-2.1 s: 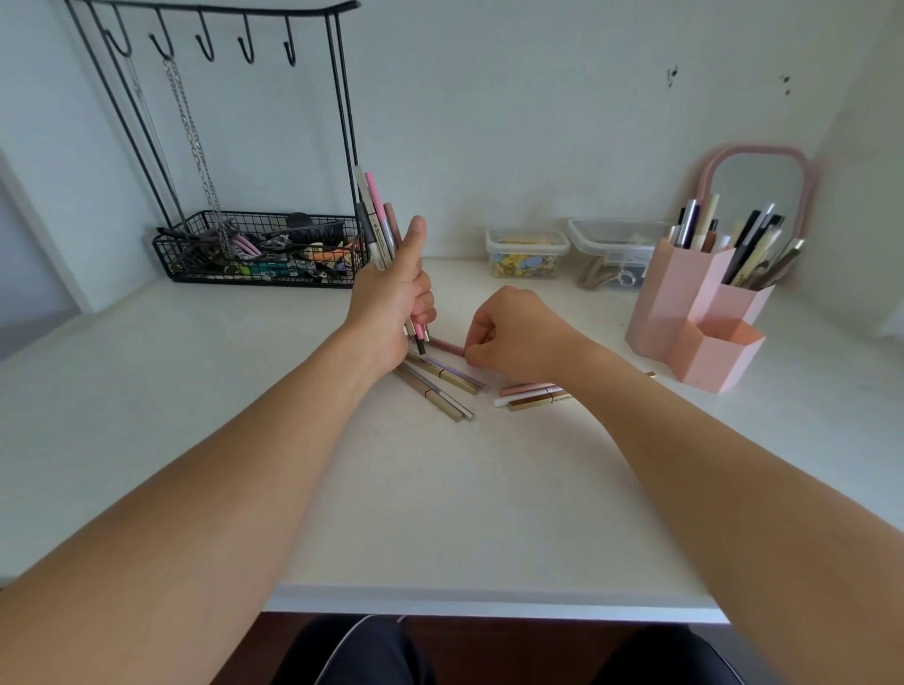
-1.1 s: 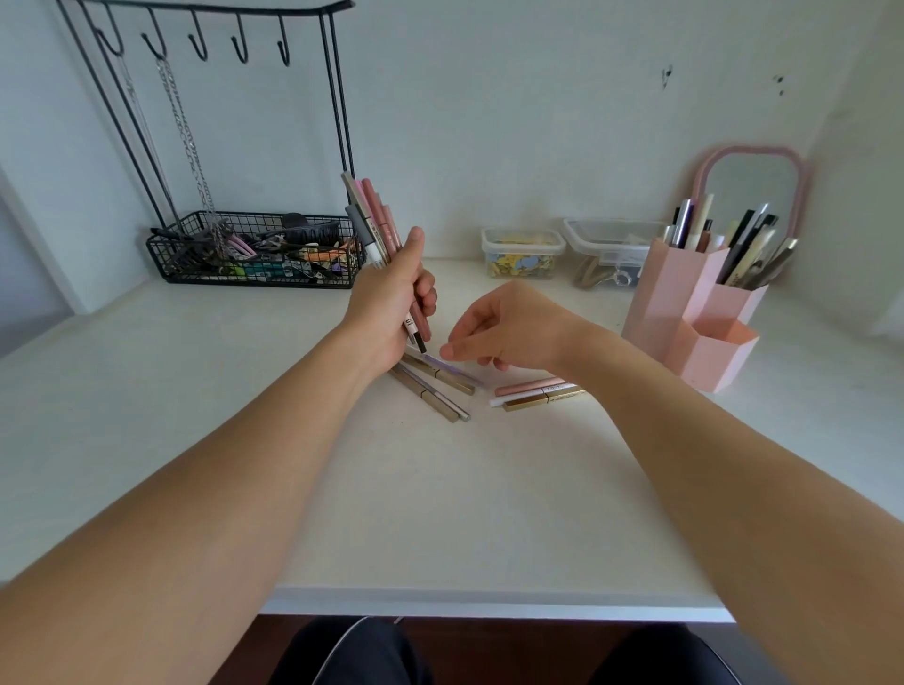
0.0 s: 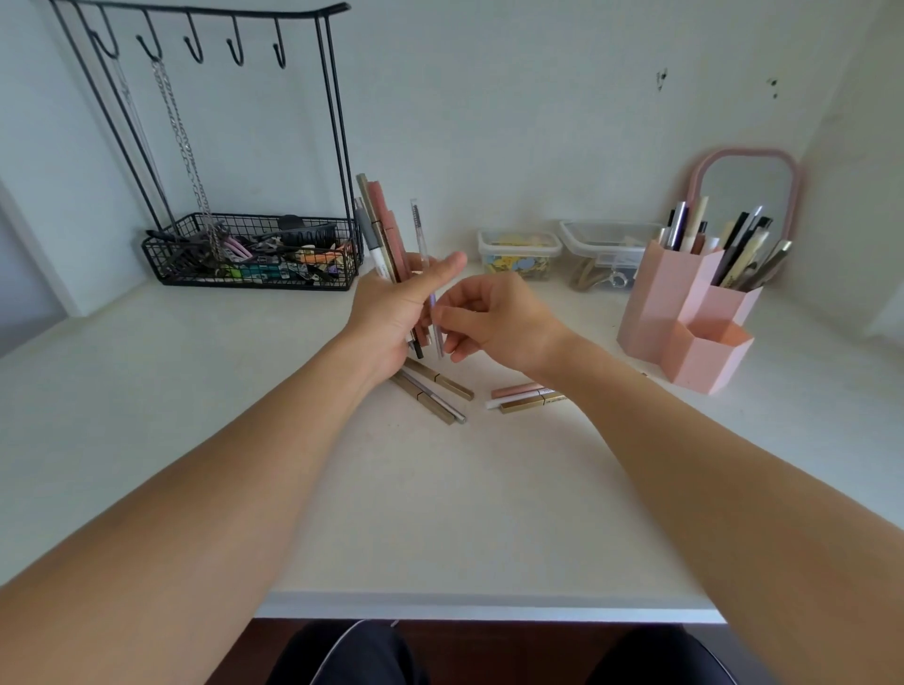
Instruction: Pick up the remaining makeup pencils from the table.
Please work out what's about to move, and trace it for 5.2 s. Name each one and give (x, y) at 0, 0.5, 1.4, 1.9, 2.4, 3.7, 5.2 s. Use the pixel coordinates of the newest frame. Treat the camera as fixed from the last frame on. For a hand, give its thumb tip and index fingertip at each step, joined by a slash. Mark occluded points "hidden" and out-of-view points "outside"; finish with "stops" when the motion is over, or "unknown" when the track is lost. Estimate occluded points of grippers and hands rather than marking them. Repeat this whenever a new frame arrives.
bunch of makeup pencils: (390, 266) (416, 274) (401, 263) (429, 273) (441, 277) (420, 276) (386, 265)
pale pink makeup pencil: (528, 387) (528, 387) (523, 326) (480, 279) (469, 293) (439, 282) hidden
white makeup pencil: (534, 394) (534, 394) (534, 394) (534, 394) (534, 394) (506, 305) (397, 255)
left hand: (465, 258)/(441, 273) (466, 269)/(453, 294) (448, 241)/(427, 272) (470, 250)/(485, 281) (494, 281)/(478, 303) (465, 258)/(471, 278) (436, 243)/(423, 274)
right hand: (440, 315)/(443, 328) (490, 355)/(487, 347) (487, 314)/(483, 310) (486, 243)/(481, 240) (482, 256)/(479, 272) (495, 293)/(494, 292) (441, 388)/(434, 384)

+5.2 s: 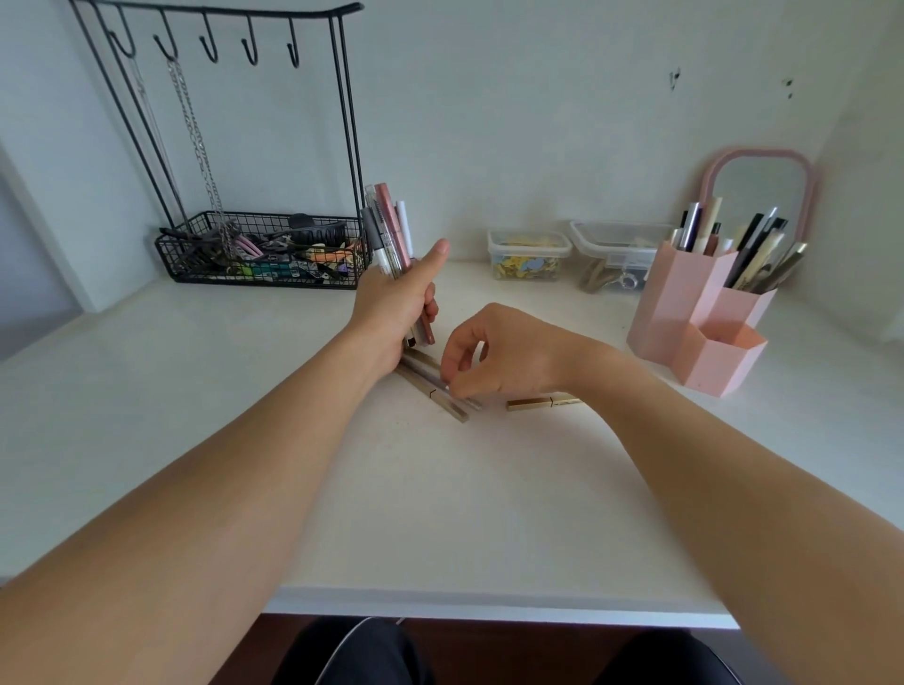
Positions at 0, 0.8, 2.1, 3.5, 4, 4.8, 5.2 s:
bunch of makeup pencils: (397, 264) (390, 259) (413, 273) (427, 281) (441, 281) (406, 267) (384, 255)
silver makeup pencil: (442, 384) (454, 252) (430, 271) hidden hidden hidden hidden
tan makeup pencil: (428, 362) (428, 362) (498, 314) (455, 281) (473, 271) hidden hidden
gold makeup pencil: (561, 400) (561, 400) (561, 400) (584, 395) (491, 289) (420, 257) (395, 242)
tan makeup pencil: (429, 393) (429, 393) (429, 393) (429, 393) (429, 393) (425, 401) (495, 338)
left hand: (447, 242)/(434, 274) (452, 238)/(434, 259) (464, 255)/(446, 285) (477, 283)/(456, 305) (504, 319)/(474, 309) (459, 279)/(439, 287) (439, 265)/(421, 275)
right hand: (451, 388)/(444, 384) (489, 300)/(492, 312) (494, 317)/(500, 334) (519, 381)/(532, 378) (499, 250)/(504, 254) (419, 413)/(441, 400) (513, 352)/(537, 369)

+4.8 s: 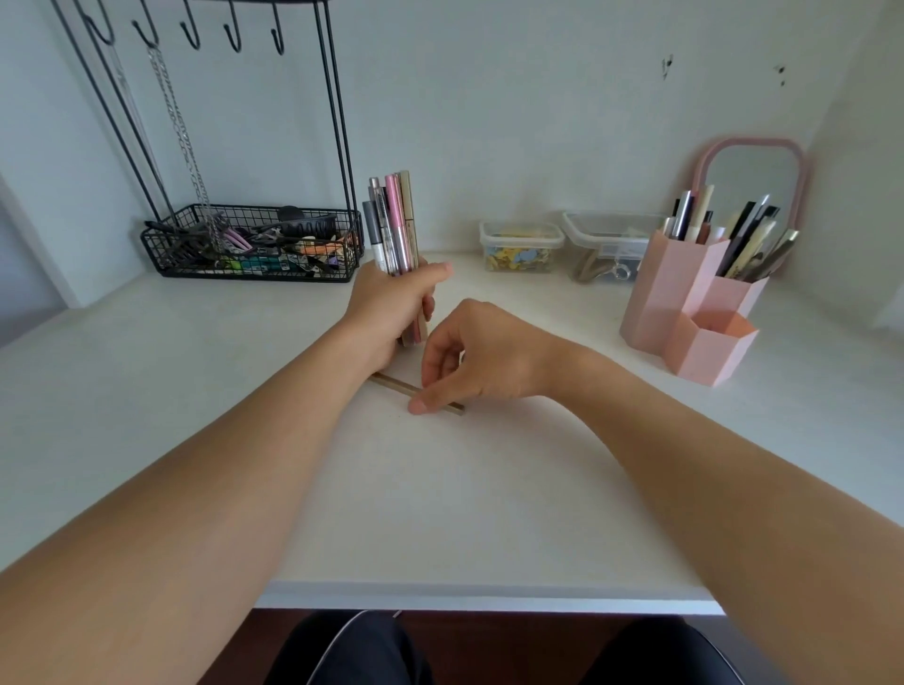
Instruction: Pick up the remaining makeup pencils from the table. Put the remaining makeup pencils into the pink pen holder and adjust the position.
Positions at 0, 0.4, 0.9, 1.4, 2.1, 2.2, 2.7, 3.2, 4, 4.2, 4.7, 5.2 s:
bunch of makeup pencils: (397, 258) (374, 247) (432, 269) (447, 273) (581, 241) (662, 210) (801, 246) (759, 260) (775, 277) (774, 277) (758, 277) (551, 258)
gold makeup pencil: (411, 247) (384, 232) (439, 249) hidden hidden hidden hidden hidden hidden hidden hidden hidden
tan makeup pencil: (417, 393) (487, 329) (464, 261) (464, 277) hidden hidden hidden hidden hidden hidden hidden hidden
pink pen holder: (691, 309) (691, 309) (691, 309) (691, 309) (691, 309) (691, 309) (691, 309) (691, 309) (691, 309) (691, 309) (697, 309) (506, 277)
left hand: (451, 270)/(430, 278) (431, 257)/(413, 267) (477, 249)/(478, 279) (495, 300)/(492, 293) (559, 361)/(520, 307) (564, 368)/(533, 331) (567, 353)/(546, 352) (572, 351)/(549, 355) (571, 351)/(548, 353) (571, 351)/(548, 354) (562, 347)/(548, 345) (524, 333)/(466, 286)
right hand: (411, 405)/(434, 393) (506, 344)/(531, 361) (466, 306)/(477, 317) (458, 281)/(474, 251) (551, 217)/(548, 236) (628, 184)/(624, 198) (781, 215)/(785, 224) (735, 253)/(736, 273) (762, 244)/(838, 212) (771, 239)/(830, 223) (670, 287)/(721, 270) (471, 300)/(518, 266)

